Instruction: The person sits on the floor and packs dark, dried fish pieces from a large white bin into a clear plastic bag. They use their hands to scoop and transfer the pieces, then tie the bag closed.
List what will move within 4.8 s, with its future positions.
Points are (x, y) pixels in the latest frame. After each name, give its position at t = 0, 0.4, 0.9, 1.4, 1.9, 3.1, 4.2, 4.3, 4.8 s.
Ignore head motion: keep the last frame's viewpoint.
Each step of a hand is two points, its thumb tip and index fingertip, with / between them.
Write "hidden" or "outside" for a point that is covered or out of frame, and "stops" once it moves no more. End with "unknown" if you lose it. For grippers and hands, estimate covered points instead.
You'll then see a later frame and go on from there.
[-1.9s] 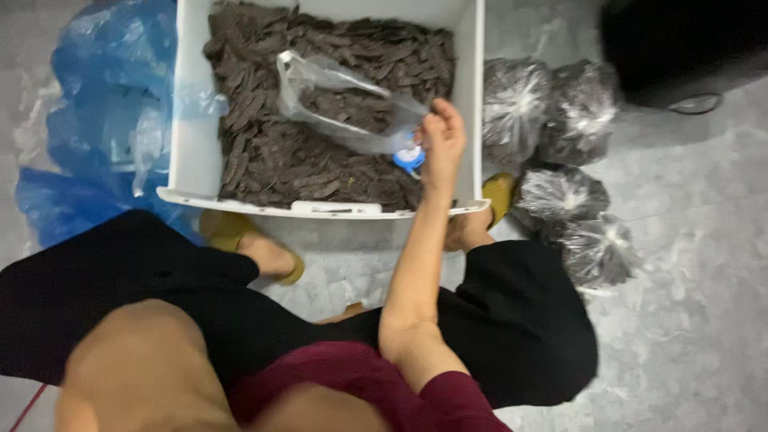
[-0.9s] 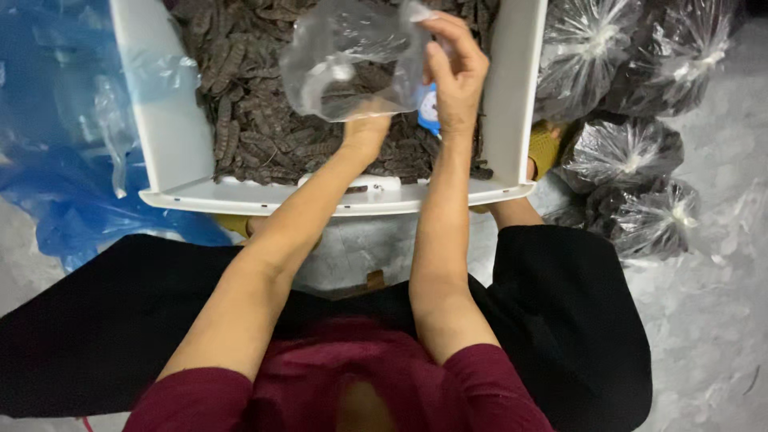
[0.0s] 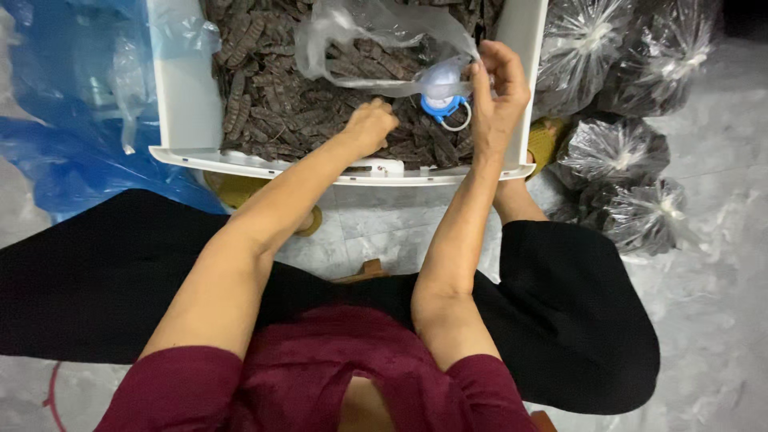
clear plastic bag: (384, 50) (376, 56) (372, 52) (363, 45) (367, 52) (349, 55) (355, 57) (352, 50) (356, 47)
left hand: (388, 145)/(393, 126) (336, 144)/(336, 110) (341, 108)/(334, 97) (367, 146)/(368, 117) (326, 141)/(323, 115) (322, 118)/(317, 96) (362, 28)/outside outside (315, 32)/(326, 37)
right hand: (472, 55)/(483, 34) (456, 46)/(463, 26) (441, 49)/(449, 29) (438, 32)/(445, 13) (437, 32)/(441, 15) (409, 75)/(413, 45) (390, 102)/(394, 23) (393, 101)/(398, 21) (403, 92)/(419, 13)

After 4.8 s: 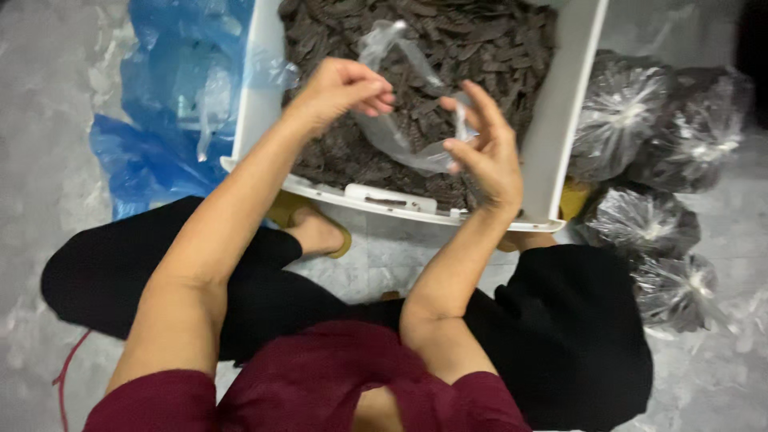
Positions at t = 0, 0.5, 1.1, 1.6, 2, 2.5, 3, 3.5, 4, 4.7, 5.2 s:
handful of dark dried pieces: hidden hidden hidden hidden hidden hidden hidden (318, 99) (393, 124) hidden hidden
left hand: (376, 85)/(384, 89) (316, 126)/(306, 115) (318, 145)/(307, 133) (344, 155)/(346, 135) (358, 148)/(362, 146) (332, 87)/(312, 63) (325, 107)/(313, 91) (338, 97)/(337, 95) (413, 95)/(414, 101) (356, 56)/(373, 63) (337, 115)/(319, 98)
right hand: (445, 145)/(470, 81) (454, 132)/(480, 73) (454, 131)/(478, 75) (451, 131)/(474, 76) (449, 131)/(470, 75) (453, 135)/(476, 81) (450, 134)/(473, 80) (448, 131)/(468, 77) (444, 136)/(463, 81) (463, 122)/(481, 80) (465, 121)/(483, 81)

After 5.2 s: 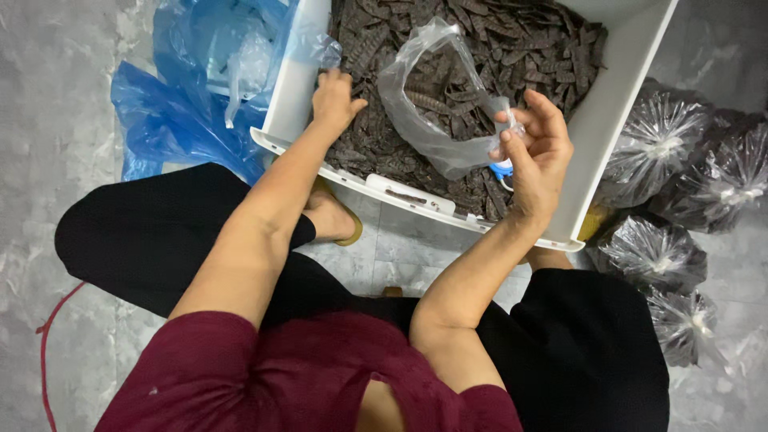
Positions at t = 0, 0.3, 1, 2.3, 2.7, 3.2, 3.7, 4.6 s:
handful of dark dried pieces: hidden hidden hidden (345, 127) (359, 106) (440, 106) hidden hidden
left hand: (366, 103)/(351, 84) (346, 102)/(347, 89) (377, 117)/(364, 90) (361, 118)/(360, 113) (377, 100)/(375, 91) (453, 75)/(457, 76) (451, 70)/(462, 57) (375, 91)/(374, 96)
right hand: (504, 133)/(529, 95) (505, 133)/(530, 96) (503, 134)/(526, 96) (502, 134)/(525, 96) (499, 133)/(522, 95) (491, 132)/(513, 91) (490, 133)/(513, 92) (506, 138)/(530, 100)

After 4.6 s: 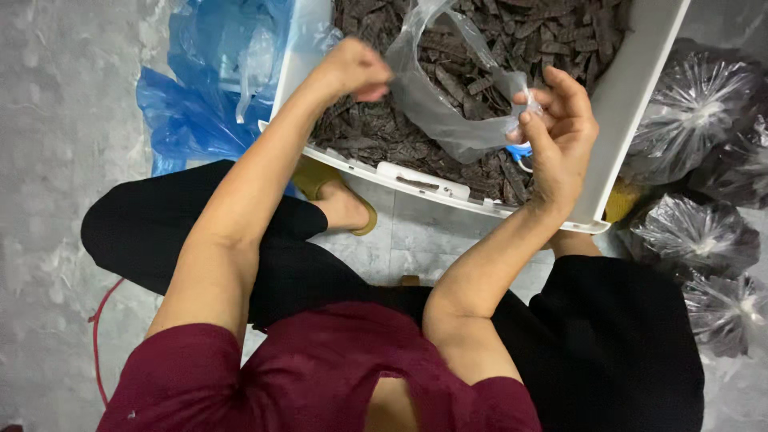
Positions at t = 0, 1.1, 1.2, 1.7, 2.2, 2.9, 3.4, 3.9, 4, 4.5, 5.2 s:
handful of dark dried pieces: hidden hidden hidden hidden hidden hidden hidden (400, 138) (402, 131) (441, 95) hidden
left hand: (387, 76)/(386, 82) (409, 111)/(403, 106) (394, 87)/(396, 87) (393, 132)/(387, 116) (390, 114)/(387, 103) (411, 164)/(417, 133) (401, 162)/(416, 144) (400, 162)/(401, 152) (403, 152)/(400, 148) (462, 62)/(460, 79) (398, 57)/(406, 65)

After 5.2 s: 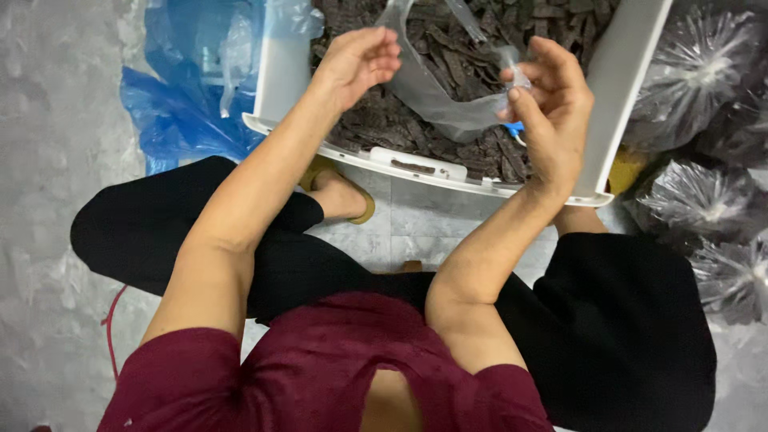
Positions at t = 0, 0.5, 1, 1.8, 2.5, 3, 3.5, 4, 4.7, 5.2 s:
clear plastic bag: (446, 67) (440, 62) (442, 65) (441, 66) (440, 67) (442, 66) (442, 62) (443, 50) (448, 49) (450, 63)
left hand: (383, 34)/(392, 42) (342, 110)/(353, 91) (375, 108)/(373, 102) (413, 140)/(422, 137) (388, 149)/(402, 134) (375, 129)/(381, 109) (378, 129)/(380, 121) (375, 112)/(390, 100) (454, 18)/(459, 33) (402, 24)/(408, 29)

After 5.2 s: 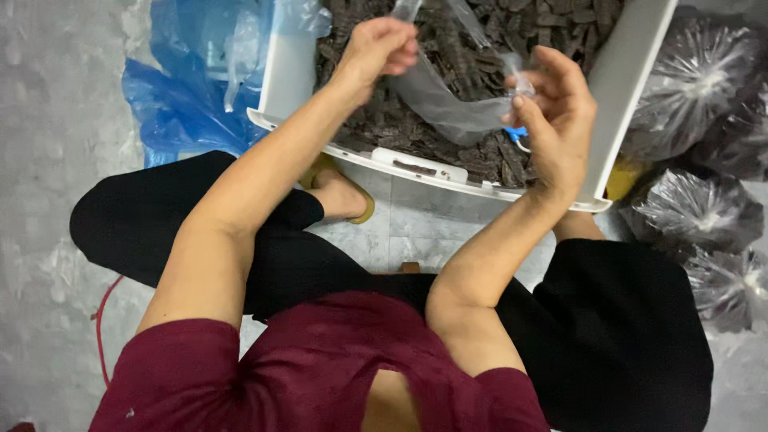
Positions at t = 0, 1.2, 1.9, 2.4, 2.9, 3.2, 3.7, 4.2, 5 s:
handful of dark dried pieces: hidden hidden (376, 88) (381, 103) (387, 117) (401, 83) hidden hidden hidden
left hand: (409, 29)/(414, 34) (388, 126)/(389, 90) (393, 101)/(387, 89) (401, 144)/(413, 125) (391, 135)/(393, 122) (412, 81)/(409, 79) (437, 24)/(440, 36) (381, 134)/(380, 119) (373, 150)/(387, 135)

